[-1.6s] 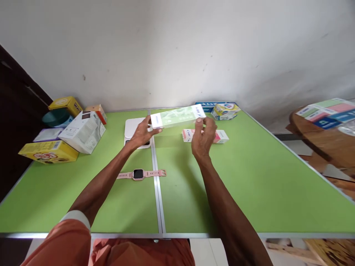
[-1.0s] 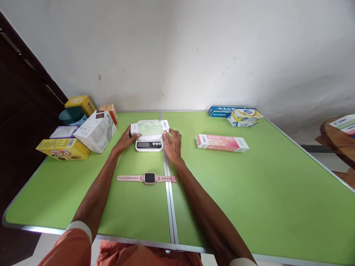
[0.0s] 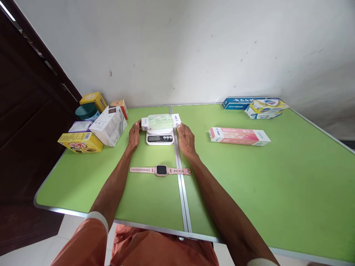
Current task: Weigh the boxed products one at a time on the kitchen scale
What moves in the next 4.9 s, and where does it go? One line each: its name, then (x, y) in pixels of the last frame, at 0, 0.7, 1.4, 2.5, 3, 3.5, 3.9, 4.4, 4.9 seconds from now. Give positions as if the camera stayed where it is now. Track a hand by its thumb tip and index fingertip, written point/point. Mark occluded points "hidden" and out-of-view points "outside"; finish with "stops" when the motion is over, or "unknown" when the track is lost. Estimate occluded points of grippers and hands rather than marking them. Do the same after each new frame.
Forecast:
light green and white toothpaste box: (161, 122) (161, 122) (161, 122) (124, 138) (82, 116) (95, 120) (94, 119) (91, 117) (91, 117)
left hand: (137, 120)/(144, 120) (139, 121)/(144, 120) (140, 120)/(144, 121) (108, 147)/(105, 137) (64, 124)/(63, 116) (84, 126)/(81, 120) (83, 127)/(78, 120) (107, 131)/(101, 119) (218, 153)/(213, 137)
right hand: (179, 125)/(174, 124) (180, 125)/(174, 125) (179, 125)/(174, 125) (142, 139)/(142, 133) (95, 110)/(98, 110) (106, 118)/(110, 115) (108, 119)/(111, 114) (136, 132)/(135, 127) (245, 145)/(242, 140)

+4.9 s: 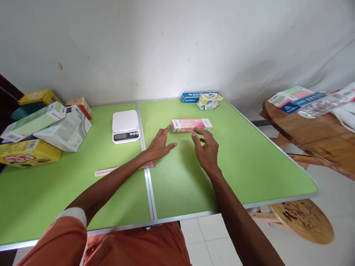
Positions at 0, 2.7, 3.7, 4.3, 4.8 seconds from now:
pink and white toothpaste box: (191, 125) (191, 125) (191, 125) (129, 120) (128, 124)
left hand: (176, 143)/(173, 129) (99, 121)/(107, 122) (102, 122)/(109, 121) (113, 124)/(108, 117) (104, 129)/(103, 121)
right hand: (194, 133)/(192, 129) (145, 120)/(142, 122) (143, 120)/(139, 123) (141, 122)/(139, 117) (138, 125)/(136, 120)

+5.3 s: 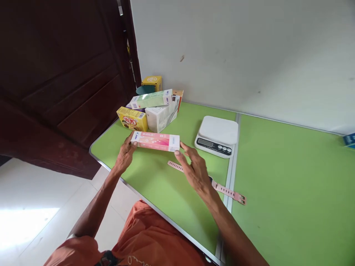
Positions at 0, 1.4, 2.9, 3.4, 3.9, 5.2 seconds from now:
pink and white toothpaste box: (155, 141) (131, 134) stops
yellow and white soap box: outside outside outside outside outside (232, 128)
long dark blue toothpaste box: (350, 140) (350, 140) outside outside outside outside
left hand: (138, 141)/(137, 131) (161, 140)/(160, 129) outside outside outside (219, 136)/(221, 120)
right hand: (175, 152)/(175, 141) (163, 144)/(165, 134) unknown

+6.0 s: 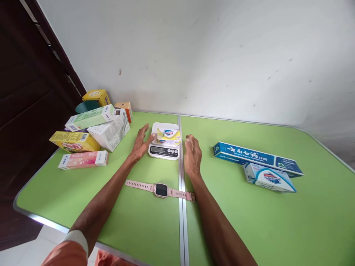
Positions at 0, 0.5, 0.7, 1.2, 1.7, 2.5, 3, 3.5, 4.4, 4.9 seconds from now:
yellow and white soap box: (169, 135) (169, 135) (169, 135) (169, 135) (169, 135) (169, 135) (169, 134) (170, 136) (79, 160) (82, 157)
left hand: (155, 134)/(149, 125) (144, 132)/(144, 127) unknown
right hand: (186, 139)/(185, 135) (188, 139)/(182, 137) (188, 140)/(182, 139) (188, 140)/(182, 141) (188, 139)/(182, 143) (188, 139)/(180, 135) (184, 141)/(183, 131) (179, 141)/(181, 132) (53, 240)/(68, 202) unknown

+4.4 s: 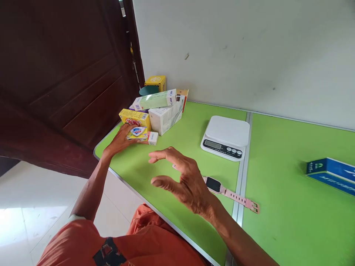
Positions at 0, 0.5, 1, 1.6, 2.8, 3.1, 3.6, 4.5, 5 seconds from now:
white and blue soap box: outside outside outside outside (325, 170) (239, 124) (232, 125) (236, 126) (236, 126)
left hand: (140, 138)/(139, 128) (142, 137)/(140, 124) (219, 156)/(228, 138) outside (284, 170)/(296, 149) (225, 130)/(224, 113) (222, 130)/(220, 116) (205, 110)/(205, 114) (206, 110)/(205, 114)
right hand: (148, 177)/(147, 158) (121, 214)/(129, 144) unknown

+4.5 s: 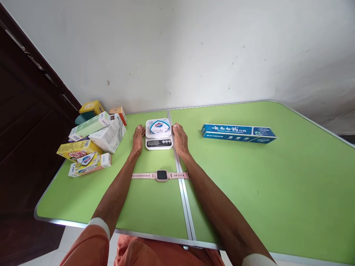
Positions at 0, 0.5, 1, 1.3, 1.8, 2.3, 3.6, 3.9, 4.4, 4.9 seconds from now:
white and blue soap box: (159, 127) (159, 127) (159, 127) (159, 127) (159, 127) (159, 127) (114, 147) (80, 165) (77, 160) (74, 160)
left hand: (137, 122)/(142, 124) (138, 122)/(142, 124) (139, 123)/(143, 125) (139, 123)/(145, 125) (139, 124)/(146, 126) (144, 125)/(143, 124) (119, 152)/(110, 140) (83, 167)/(79, 156) (78, 165)/(74, 155) (118, 142)/(116, 133)
right hand: (175, 125)/(170, 127) (176, 125)/(170, 127) (176, 125)/(170, 128) (176, 125)/(170, 128) (176, 125)/(170, 128) (176, 125)/(170, 124) (127, 148)/(128, 138) (86, 165)/(89, 156) (83, 167)/(88, 156) (119, 148)/(119, 140)

